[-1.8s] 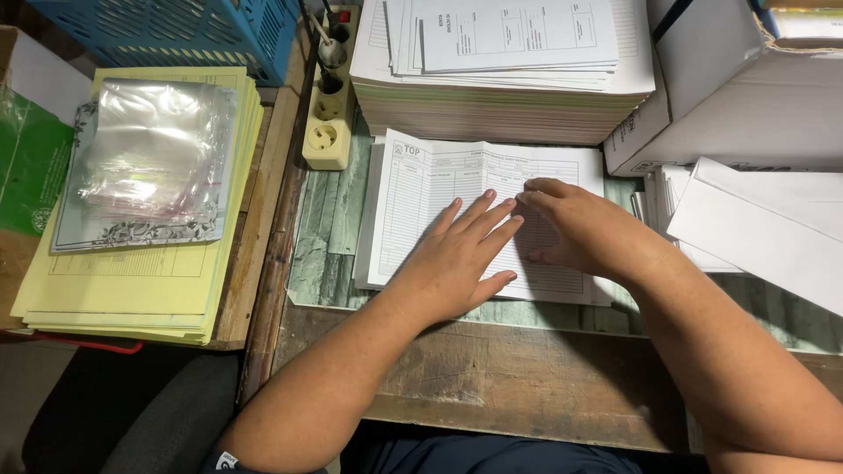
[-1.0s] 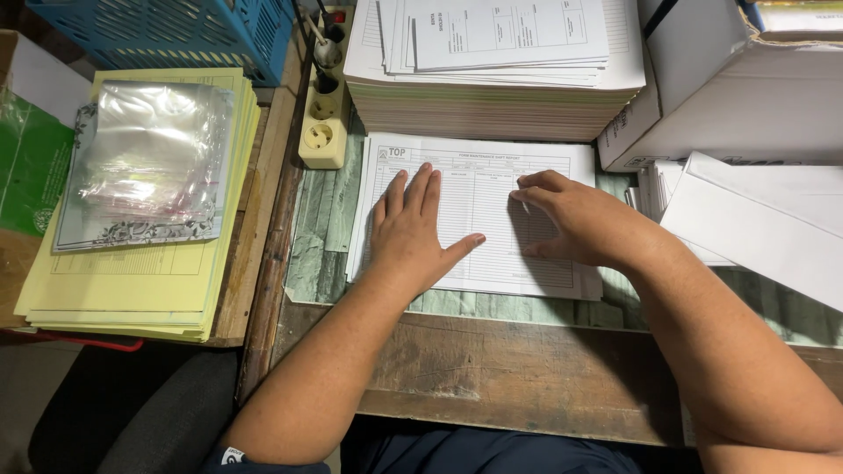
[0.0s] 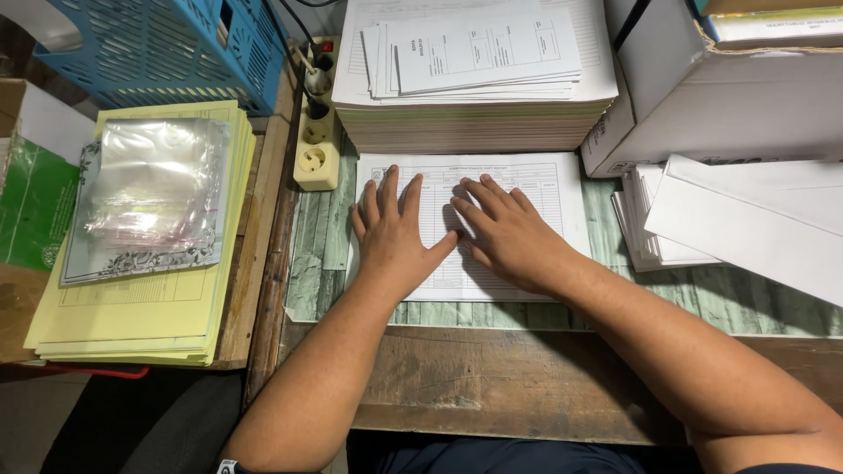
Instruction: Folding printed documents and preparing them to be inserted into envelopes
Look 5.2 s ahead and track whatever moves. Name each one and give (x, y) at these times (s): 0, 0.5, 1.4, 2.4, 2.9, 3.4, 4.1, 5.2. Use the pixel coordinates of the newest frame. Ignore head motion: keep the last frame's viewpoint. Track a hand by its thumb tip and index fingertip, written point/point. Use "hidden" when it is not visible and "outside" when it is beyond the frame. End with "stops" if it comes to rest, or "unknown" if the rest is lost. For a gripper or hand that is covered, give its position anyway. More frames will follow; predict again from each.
folded white form with printed boxes: (487, 51) (487, 51) (487, 51) (487, 51) (487, 51) (485, 62) (486, 65) (441, 181)
left hand: (460, 238)/(417, 180) (468, 244)/(472, 193) (507, 266)/(480, 203) (462, 241)/(415, 185) (454, 226)/(384, 178) (411, 195)/(380, 161) (421, 204)/(426, 189) (444, 203)/(443, 208)
right hand: (467, 247)/(452, 202) (463, 246)/(459, 201) (503, 243)/(523, 187) (504, 243)/(524, 187) (513, 240)/(520, 201) (526, 101)/(510, 78) (545, 89)/(526, 90) (478, 207)/(488, 180)

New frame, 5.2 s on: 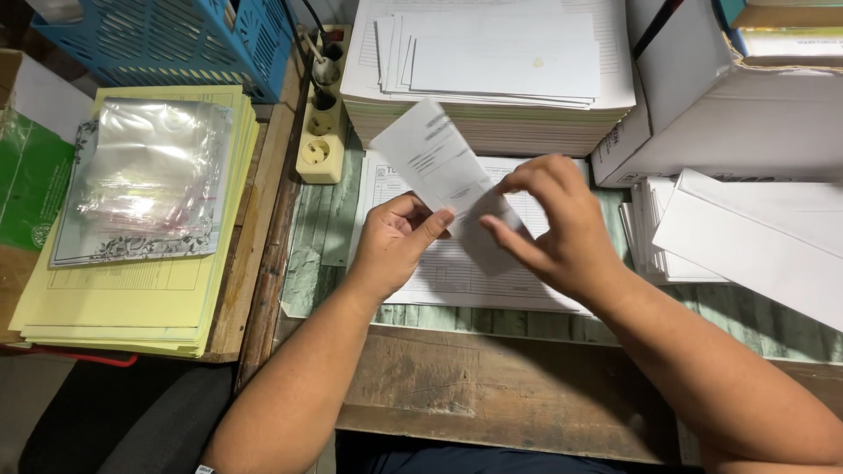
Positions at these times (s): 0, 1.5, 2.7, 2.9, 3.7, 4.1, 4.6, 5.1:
folded white form with printed boxes: (450, 184) (488, 221) (503, 179) (503, 181) (478, 232) (476, 230) (470, 232) (464, 231)
left hand: (453, 208)/(451, 212) (462, 230)/(452, 220) (386, 182)/(380, 160) (384, 182)/(377, 160) (383, 218)/(365, 163) (382, 219)/(359, 161) (382, 227)/(363, 174) (472, 275)/(485, 216)
right hand: (488, 214)/(501, 187) (501, 236)/(476, 192) (578, 187)/(565, 129) (575, 190)/(563, 132) (555, 240)/(583, 128) (555, 236)/(556, 180) (543, 230)/(544, 198) (481, 241)/(485, 191)

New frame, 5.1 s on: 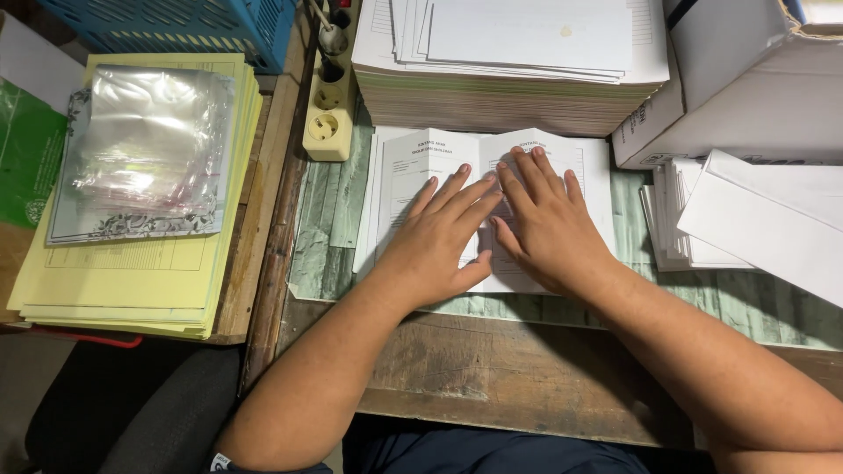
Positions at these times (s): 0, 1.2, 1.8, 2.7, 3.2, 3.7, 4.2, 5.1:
left hand: (486, 257)/(501, 195) (467, 204)/(398, 154) (492, 238)/(490, 170) (473, 224)/(428, 162) (500, 240)/(449, 168) (499, 234)/(461, 159) (490, 224)/(421, 165) (500, 243)/(416, 169)
right hand: (495, 222)/(500, 170) (493, 227)/(525, 173) (495, 228)/(522, 173) (495, 229)/(522, 176) (497, 225)/(523, 175) (503, 218)/(528, 157) (503, 228)/(561, 171) (501, 235)/(569, 174)

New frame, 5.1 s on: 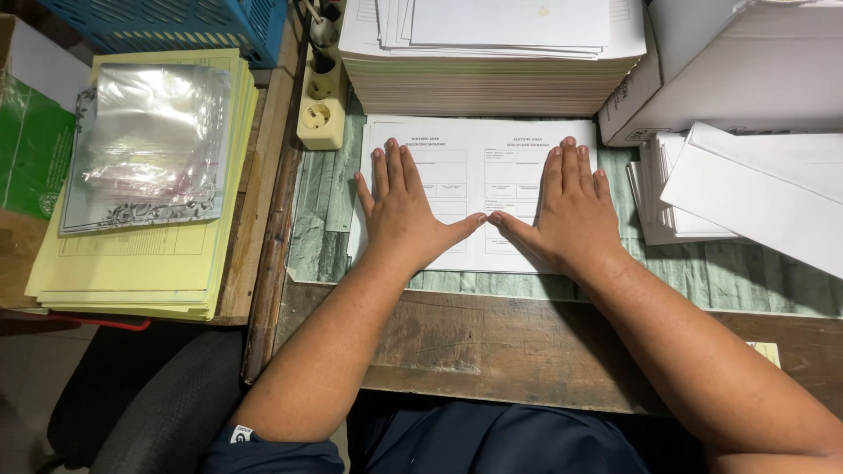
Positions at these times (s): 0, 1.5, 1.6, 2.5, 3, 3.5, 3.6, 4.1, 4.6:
folded white cover page with yellow emblem: (511, 21) (397, 150) (395, 154) (464, 157) (475, 177) (479, 185) (478, 187) stops
left hand: (487, 220)/(404, 153) (448, 184)/(420, 122) (441, 183)/(423, 128) (405, 144)/(408, 135) (374, 158)/(364, 135) (384, 173)/(360, 128) (390, 176)/(362, 125) (447, 221)/(443, 174) (452, 209)/(459, 170)
right hand: (489, 214)/(555, 154) (474, 193)/(474, 172) (467, 216)/(469, 183) (501, 118)/(490, 132) (576, 173)/(595, 117) (575, 176)/(595, 109) (575, 176)/(598, 104) (486, 199)/(491, 151) (485, 198)/(496, 158)

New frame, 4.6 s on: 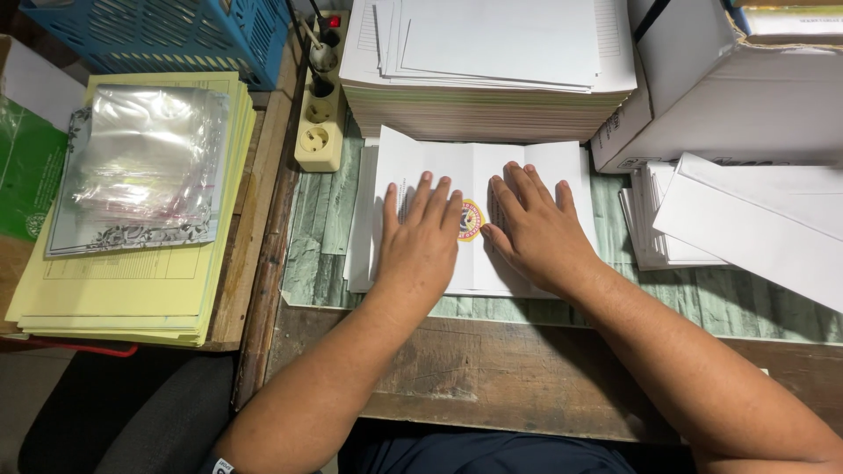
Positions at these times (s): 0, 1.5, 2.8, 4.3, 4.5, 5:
left hand: (451, 234)/(457, 196) (475, 225)/(434, 171) (467, 238)/(391, 177) (480, 239)/(446, 180) (462, 231)/(400, 173) (456, 210)/(419, 153)
right hand: (483, 223)/(494, 184) (504, 223)/(538, 177) (493, 235)/(538, 178) (486, 234)/(512, 177) (498, 226)/(544, 172) (526, 188)/(517, 157)

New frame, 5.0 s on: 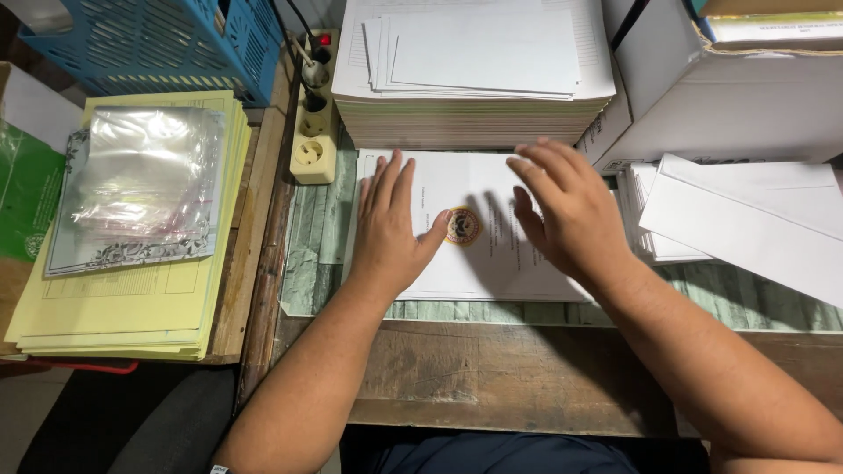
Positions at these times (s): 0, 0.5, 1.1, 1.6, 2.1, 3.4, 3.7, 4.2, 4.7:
folded white sheet with small black logo: (485, 51) (484, 56) (492, 64) (431, 177) (456, 191) (481, 210) (485, 205) (473, 204) (492, 217)
left hand: (450, 215)/(412, 162) (436, 215)/(427, 175) (445, 211)/(441, 187) (455, 207)/(441, 243) (471, 239)/(466, 198) (443, 222)/(451, 212) (447, 215)/(446, 206) (459, 227)/(453, 217) (476, 245)/(464, 228)
right hand: (517, 191)/(507, 162) (541, 98)/(522, 98) (546, 114)/(547, 99) (467, 258)/(468, 211) (470, 258)/(473, 183) (494, 234)/(474, 200) (476, 231)/(474, 190) (475, 235)/(478, 180) (463, 244)/(464, 191)

